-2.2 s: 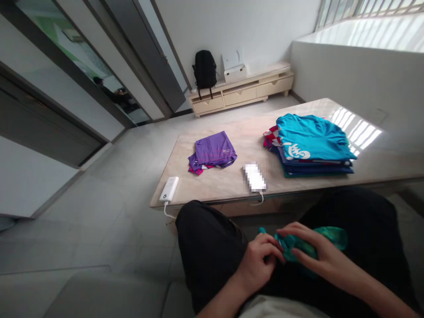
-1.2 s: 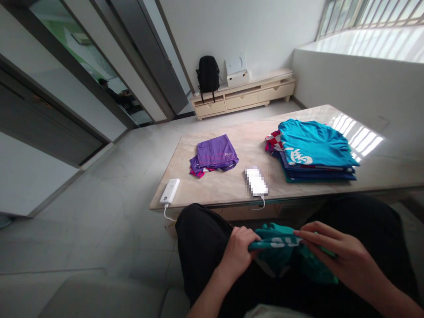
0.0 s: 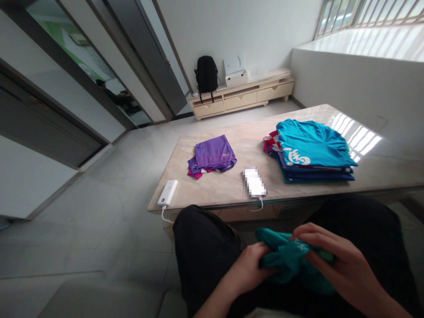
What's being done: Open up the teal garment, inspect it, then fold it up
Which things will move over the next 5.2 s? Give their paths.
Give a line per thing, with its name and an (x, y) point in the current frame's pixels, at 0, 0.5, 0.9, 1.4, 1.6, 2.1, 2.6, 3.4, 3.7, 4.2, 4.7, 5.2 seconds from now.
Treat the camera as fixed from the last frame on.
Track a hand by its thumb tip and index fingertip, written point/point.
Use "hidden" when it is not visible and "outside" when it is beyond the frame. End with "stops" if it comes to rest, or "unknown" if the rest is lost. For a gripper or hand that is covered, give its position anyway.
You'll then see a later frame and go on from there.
teal garment: (291, 256) (285, 241) (289, 249) (289, 235) (293, 239) (278, 237) (273, 234) (303, 252) (301, 257) (295, 260) (279, 237) (279, 242)
left hand: (280, 275)/(284, 257) (239, 243)/(242, 238) (247, 267)/(241, 263) (248, 268)/(246, 258) (236, 250)/(233, 248) (228, 231)/(221, 228) (235, 225)/(226, 225) (308, 276)/(304, 268) (285, 265)/(285, 265) (278, 284)/(281, 270) (245, 251)/(247, 257) (233, 262)/(244, 271)
right hand: (302, 249)/(295, 245) (310, 232)/(302, 222) (306, 222)/(301, 219) (335, 225)/(326, 215) unknown

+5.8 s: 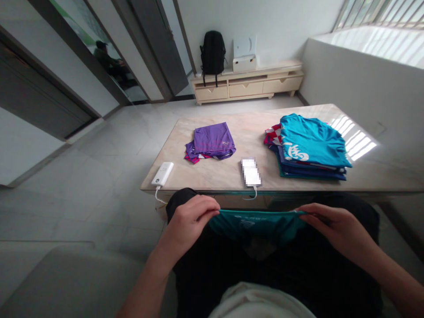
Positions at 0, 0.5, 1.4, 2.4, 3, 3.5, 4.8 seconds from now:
left hand: (219, 212)/(221, 214) (238, 228)/(239, 228) (227, 219)/(226, 221) (226, 220)/(230, 223) (234, 226)/(238, 227) (233, 227)/(237, 228) (220, 216)/(231, 204)
right hand: (300, 216)/(294, 213) (289, 207)/(281, 208) (290, 214)/(288, 207) (293, 216)/(294, 215) (295, 218)/(291, 214) (298, 218)/(295, 216) (295, 216)/(293, 211)

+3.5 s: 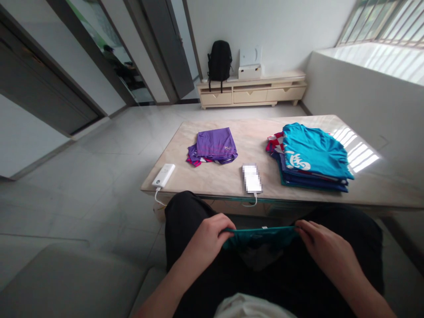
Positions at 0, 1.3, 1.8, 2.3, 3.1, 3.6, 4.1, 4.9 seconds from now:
teal garment: (260, 239) (259, 230) (265, 230) (273, 233) (276, 236) (269, 232) (269, 231) (271, 238)
left hand: (232, 234)/(236, 236) (219, 221)/(231, 210) (224, 216)/(231, 212) (231, 219)/(236, 212) (240, 226)/(238, 223) (233, 219)/(234, 217) (224, 216)/(234, 211) (232, 223)/(237, 220)
right hand: (299, 228)/(295, 226) (296, 226)/(294, 221) (314, 228)/(313, 222) (327, 228)/(331, 227) (322, 234)/(326, 229) (321, 233)/(321, 228) (328, 241)/(327, 231) (326, 236)/(325, 227)

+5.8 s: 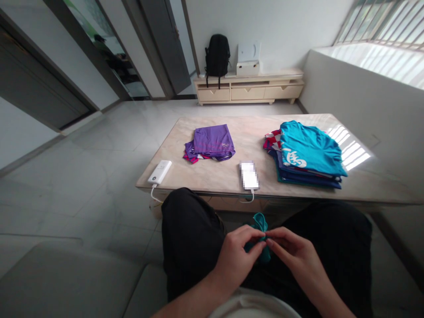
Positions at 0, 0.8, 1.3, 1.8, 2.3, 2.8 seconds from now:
teal garment: (262, 235) (267, 236) (264, 239) (272, 229) (272, 234) (263, 242)
left hand: (264, 244)/(268, 240) (262, 240)/(268, 238) (254, 225)/(260, 219) (258, 216)/(267, 211) (263, 227)/(271, 219) (268, 244)/(263, 229)
right hand: (267, 243)/(264, 238) (273, 242)/(272, 216) (278, 238)/(270, 231) (278, 225)/(275, 220) (266, 234)/(262, 218) (276, 236)/(267, 228)

